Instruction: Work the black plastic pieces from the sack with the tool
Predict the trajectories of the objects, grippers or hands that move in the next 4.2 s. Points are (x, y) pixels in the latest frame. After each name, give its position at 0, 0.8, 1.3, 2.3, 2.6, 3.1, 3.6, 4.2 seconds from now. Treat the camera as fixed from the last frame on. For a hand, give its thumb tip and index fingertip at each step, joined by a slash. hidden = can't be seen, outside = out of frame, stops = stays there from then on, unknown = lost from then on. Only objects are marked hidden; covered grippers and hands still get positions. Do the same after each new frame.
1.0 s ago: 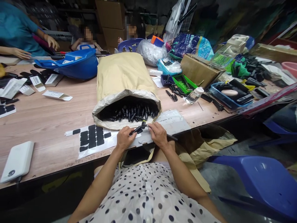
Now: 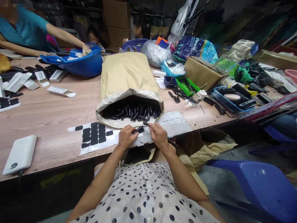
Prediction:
black plastic piece: (137, 130) (143, 153) hidden hidden hidden hidden hidden hidden
black plastic piece: hidden hidden hidden (136, 120) (135, 126) (136, 129) stops
left hand: (136, 132)/(136, 131) (141, 155)/(141, 155) (139, 159)/(138, 159) (138, 121)/(139, 120) (135, 126)/(135, 125) (136, 130)/(138, 128) stops

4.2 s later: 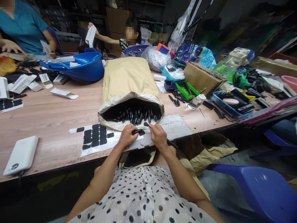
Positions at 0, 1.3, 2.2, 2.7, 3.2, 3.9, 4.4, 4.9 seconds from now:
black-handled hand tool: (161, 136) (164, 134) (164, 134) (160, 139) (157, 140) (164, 132) stops
black plastic piece: (137, 131) (146, 153) hidden hidden hidden hidden hidden hidden
black plastic piece: hidden hidden (136, 132) (135, 132) (135, 133) (136, 133) (145, 156) hidden
left hand: (137, 133)/(139, 131) (145, 154)/(145, 156) (135, 134)/(135, 133) (136, 133)/(137, 132) (136, 133)/(137, 132) (136, 134)/(137, 132) (145, 157)/(146, 158) unknown
right hand: (151, 128)/(147, 125) (152, 129)/(149, 126) (152, 129)/(149, 126) (150, 131)/(144, 127) (146, 133)/(140, 129) (154, 126)/(150, 125) stops

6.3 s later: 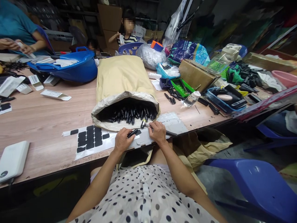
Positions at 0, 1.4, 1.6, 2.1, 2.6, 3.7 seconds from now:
black plastic piece: (132, 133) (132, 133) (132, 133) (141, 148) hidden hidden
left hand: (132, 135)/(132, 133) (133, 135)/(133, 134) (132, 135)/(133, 134) (140, 150)/(141, 149) (139, 161)/(138, 159) (133, 133)/(133, 131)
right hand: (149, 126)/(148, 125) (145, 127)/(142, 125) (147, 125)/(145, 125) stops

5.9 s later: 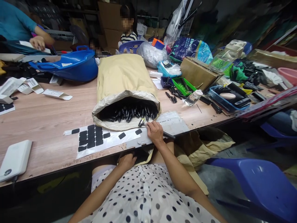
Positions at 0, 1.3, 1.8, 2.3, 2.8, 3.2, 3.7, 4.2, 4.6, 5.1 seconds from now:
black-handled hand tool: (159, 131) (159, 132) (157, 134) (154, 138) (152, 138) (158, 131) stops
black plastic piece: hidden (131, 132) (132, 131) (132, 131) (131, 131) (133, 131) (141, 154) hidden hidden hidden
right hand: (147, 126)/(145, 124) (147, 126)/(145, 125) (148, 126)/(144, 123) (143, 130)/(139, 127) (141, 132)/(136, 129) (146, 125)/(144, 123) stops

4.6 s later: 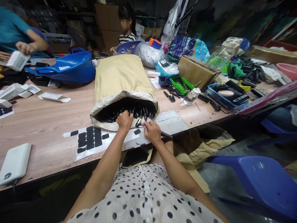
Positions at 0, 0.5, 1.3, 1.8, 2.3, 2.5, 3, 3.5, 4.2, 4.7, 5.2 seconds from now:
black-handled hand tool: (157, 131) (157, 131) (153, 138) (152, 137) (157, 129) (157, 130) (157, 130) (157, 130) (157, 130) (155, 132) (152, 136)
black plastic piece: hidden (131, 133) (131, 132) (132, 132) (132, 132) (134, 138) hidden hidden hidden hidden hidden
left hand: (132, 114)/(129, 116) (130, 136)/(130, 134) (131, 133)/(132, 132) (131, 134)/(132, 131) (132, 134)/(132, 133) (136, 140)/(136, 139) (135, 157)/(135, 154) (137, 136)/(136, 138) (129, 131)/(127, 130) (131, 132)/(130, 130) (132, 132)/(132, 130)
right hand: (145, 126)/(142, 123) (145, 126)/(143, 123) (143, 130)/(138, 126) (142, 130)/(136, 127) (145, 125)/(142, 123) (145, 125)/(142, 122) (145, 125)/(142, 122) (145, 125)/(142, 123) (144, 125)/(141, 122) (147, 126)/(143, 123) (143, 130)/(138, 126)

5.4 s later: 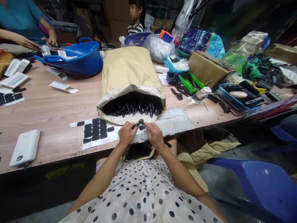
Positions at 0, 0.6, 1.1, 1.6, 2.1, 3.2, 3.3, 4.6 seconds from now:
black-handled hand tool: (155, 134) (158, 130) (162, 129) stops
left hand: (135, 127)/(136, 124) (135, 129)/(136, 125) (134, 130)/(135, 126) (133, 129)/(134, 126) (133, 124)/(134, 123) (142, 152)/(143, 150) (144, 155)/(143, 156) (136, 128)/(136, 126)
right hand: (147, 126)/(142, 123) (149, 123)/(144, 120) (151, 122)/(148, 119) (152, 121)/(149, 118) (152, 122)/(149, 119) stops

